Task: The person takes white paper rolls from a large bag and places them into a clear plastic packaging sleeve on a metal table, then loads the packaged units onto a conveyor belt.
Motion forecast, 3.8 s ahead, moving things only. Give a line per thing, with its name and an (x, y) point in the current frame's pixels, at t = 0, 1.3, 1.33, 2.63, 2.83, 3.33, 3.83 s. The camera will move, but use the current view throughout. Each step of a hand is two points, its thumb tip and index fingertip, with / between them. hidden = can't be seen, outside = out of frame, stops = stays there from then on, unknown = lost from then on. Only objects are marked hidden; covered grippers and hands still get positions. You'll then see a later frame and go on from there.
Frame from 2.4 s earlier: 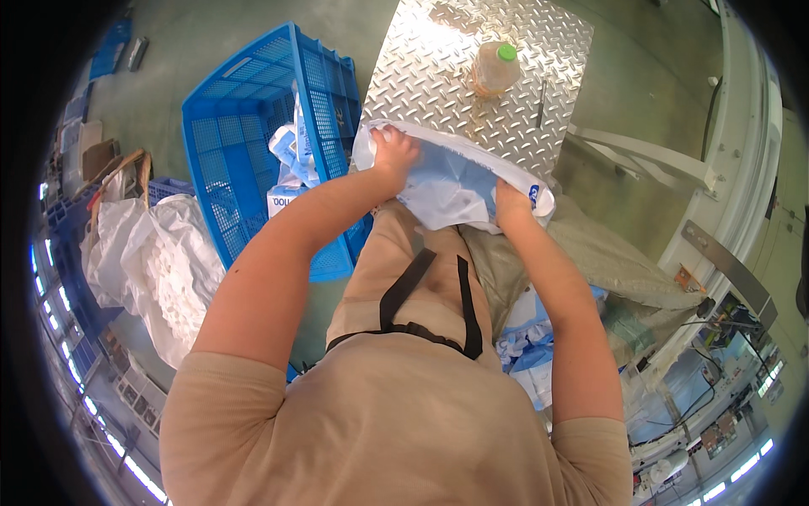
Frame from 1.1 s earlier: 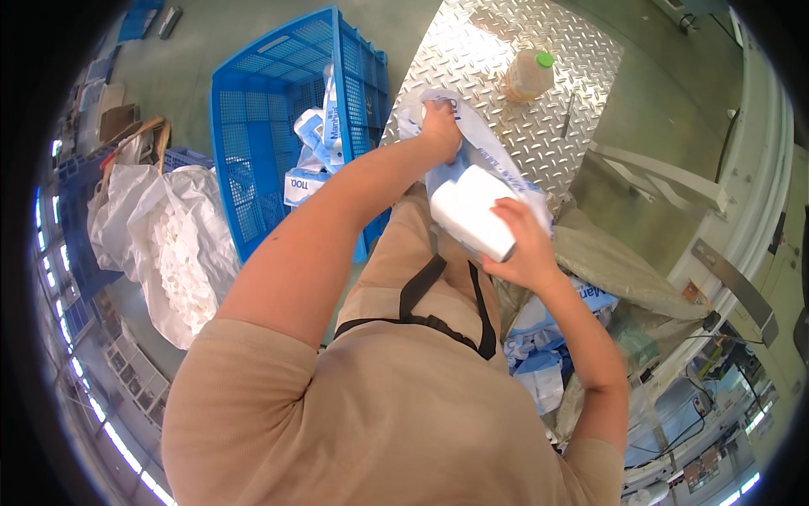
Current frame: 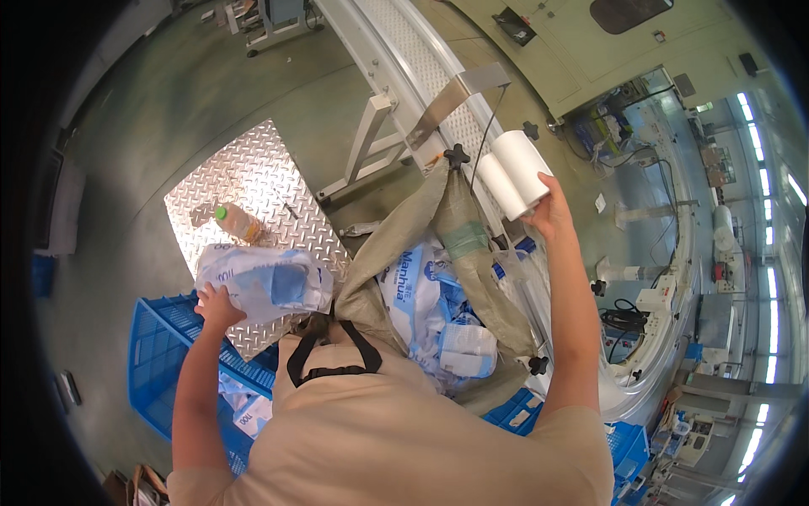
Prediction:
blue and white plastic wrapper: (268, 283) (269, 278) (267, 280) (404, 283) (448, 300) hidden hidden
left hand: (242, 320)/(224, 292) (254, 281)/(216, 253) (248, 284)/(210, 258) (355, 364)/(367, 351) (258, 367)/(260, 358) (216, 363)/(223, 369) (213, 367)/(219, 364)
right hand: (542, 175)/(531, 172) (555, 177)/(540, 179) (553, 174)/(538, 175) (383, 315)/(363, 294) (432, 314)/(417, 295) (430, 317)/(427, 306) (464, 328)/(470, 320)

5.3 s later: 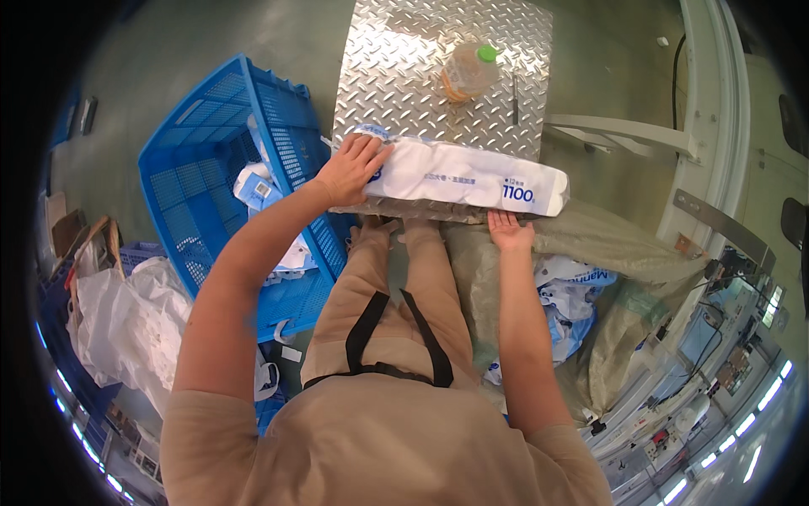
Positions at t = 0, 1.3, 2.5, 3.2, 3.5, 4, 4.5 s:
blue and white plastic roll pack: (458, 176) (446, 160) (431, 155) (435, 161) (436, 163) (439, 159) (443, 155)
thin black knife: (514, 101) (376, 154) (490, 102) (490, 102) (490, 102) (521, 112) (379, 152)
left hand: (362, 191)/(390, 144) (347, 132)/(353, 141) (459, 191)/(479, 171) (454, 197)/(478, 171) (407, 192)/(394, 141) (407, 186)/(385, 140) (354, 146)/(344, 125)
right hand: (531, 216)/(508, 203) (422, 174)/(394, 154) (497, 147)/(503, 119) (501, 175)/(490, 140) (504, 115)/(511, 103) (528, 126)/(524, 124) (435, 173)/(405, 150)

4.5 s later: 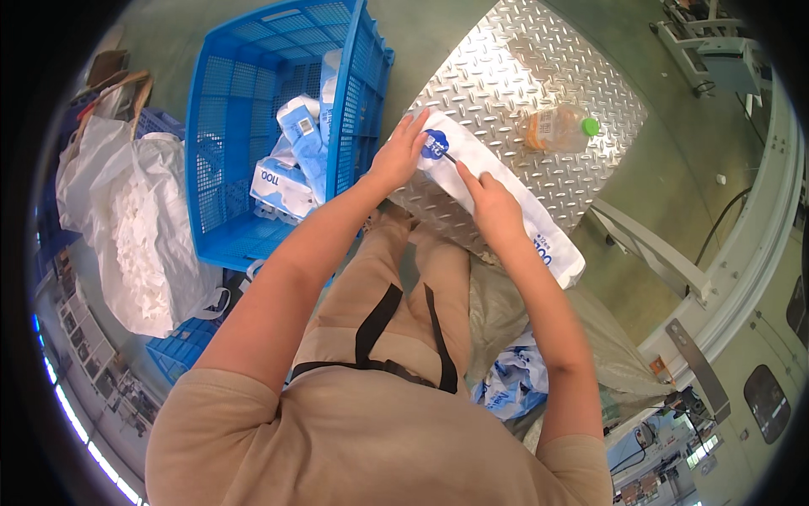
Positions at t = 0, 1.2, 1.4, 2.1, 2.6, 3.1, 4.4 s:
blue and white plastic roll pack: (503, 192) (490, 191) (489, 189) (514, 192) (521, 195) (629, 320) (629, 320)
thin black knife: (449, 157) (552, 160) stops
pair of white paper rolls: hidden hidden hidden (488, 204) (544, 240) (650, 462) hidden
pair of white paper rolls: hidden hidden hidden (482, 178) (499, 168) (538, 197) (694, 438)
left hand: (424, 136)/(426, 112) (486, 234)/(493, 232) (489, 235)/(493, 234) (466, 173)/(513, 162) (452, 168)/(498, 171) (483, 162)/(490, 131) (651, 355)/(650, 303)
right hand: (486, 203)/(472, 168) (547, 191)/(564, 172) (524, 217)/(532, 193) (483, 212)/(520, 167) (581, 268)/(590, 245) (637, 493)/(642, 470) (659, 410)/(676, 369)

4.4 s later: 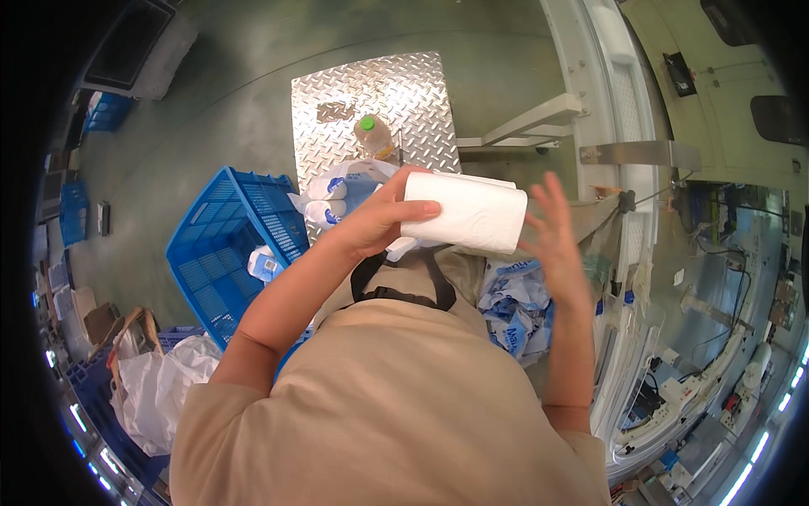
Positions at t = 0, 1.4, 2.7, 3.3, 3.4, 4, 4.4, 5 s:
blue and white plastic roll pack: (354, 192) (354, 192) (354, 192) (354, 192) (354, 192) (380, 200) (378, 211) (392, 203)
pair of white paper rolls: (464, 211) (650, 252) (668, 243) (662, 113) (662, 113) hidden hidden hidden
pair of white paper rolls: hidden (395, 213) (393, 198) (576, 251) (663, 249) hidden hidden hidden
pair of white paper rolls: (439, 215) (439, 215) (439, 215) (439, 215) (439, 215) (439, 215) (432, 222) (656, 255)
pair of white paper rolls: (326, 200) (326, 200) (326, 200) (326, 200) (326, 200) (326, 200) (314, 211) (343, 192)
left hand: (434, 204)/(437, 177) (379, 218)/(379, 197) (358, 193)/(401, 202) (474, 203)/(509, 246) (431, 187)/(453, 203) (360, 208)/(362, 192) (333, 220)/(343, 191) (333, 201)/(326, 180)
right hand: (544, 225)/(560, 182) (671, 263)/(666, 269) (678, 266)/(669, 264) (609, 270)/(618, 235) (672, 267)/(665, 258) (408, 225)/(400, 205) (443, 236)/(427, 213) (667, 290)/(667, 269)

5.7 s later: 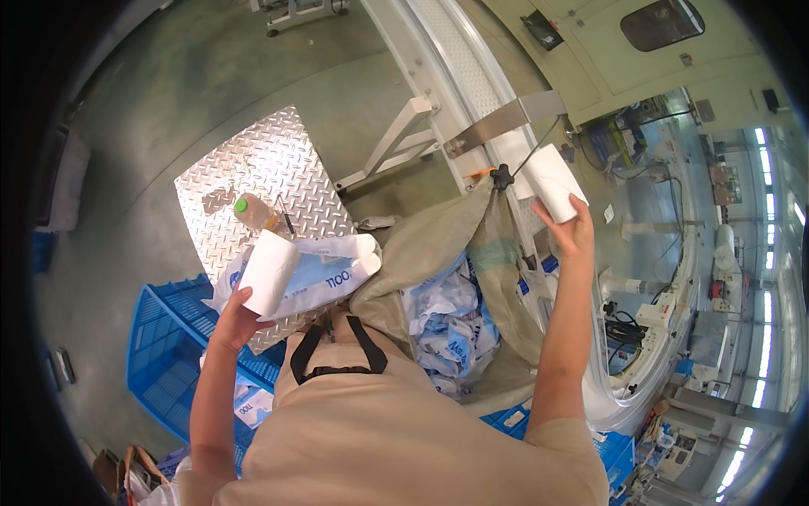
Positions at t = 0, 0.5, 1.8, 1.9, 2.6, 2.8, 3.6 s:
blue and white plastic roll pack: (306, 276) (306, 276) (306, 276) (306, 276) (286, 278) (285, 279) (469, 275)
pair of white paper rolls: (551, 183) (430, 50) hidden hidden hidden hidden hidden
pair of white paper rolls: (268, 272) (335, 284) (533, 160) (533, 157) hidden hidden hidden
pair of white paper rolls: (367, 254) (367, 254) (367, 254) (367, 254) (359, 245) (348, 256) (310, 296)
left hand: (245, 291)/(257, 276) (306, 306)/(326, 253) (301, 268)/(305, 266) (301, 266)/(304, 264) (350, 278)/(353, 253) (356, 279)/(359, 247) (272, 321)/(302, 262)
right hand: (574, 197)/(562, 185) (431, 263)/(438, 205) (523, 161)/(560, 150) (523, 160)/(562, 146) (365, 248)/(379, 236) (372, 253)/(372, 257) (564, 356)/(573, 341)

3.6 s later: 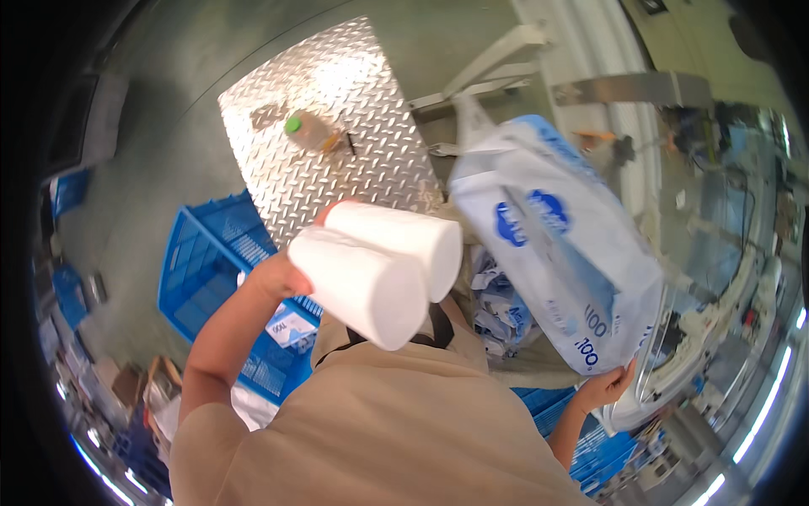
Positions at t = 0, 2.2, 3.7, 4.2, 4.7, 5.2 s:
blue and white plastic roll pack: (556, 247) (501, 281) stops
pair of white paper rolls: (377, 268) (656, 198) outside outside hidden hidden
left hand: (320, 287)/(366, 202) (675, 198)/(650, 169) (339, 340)/(337, 335) (314, 319)/(312, 313) (312, 325)/(315, 322) (303, 302)/(302, 297)
right hand: (621, 364)/(635, 352) (681, 226)/(671, 211) (308, 153)/(307, 149) (342, 220)/(342, 215) (331, 255)/(333, 249) (343, 256)/(346, 248)

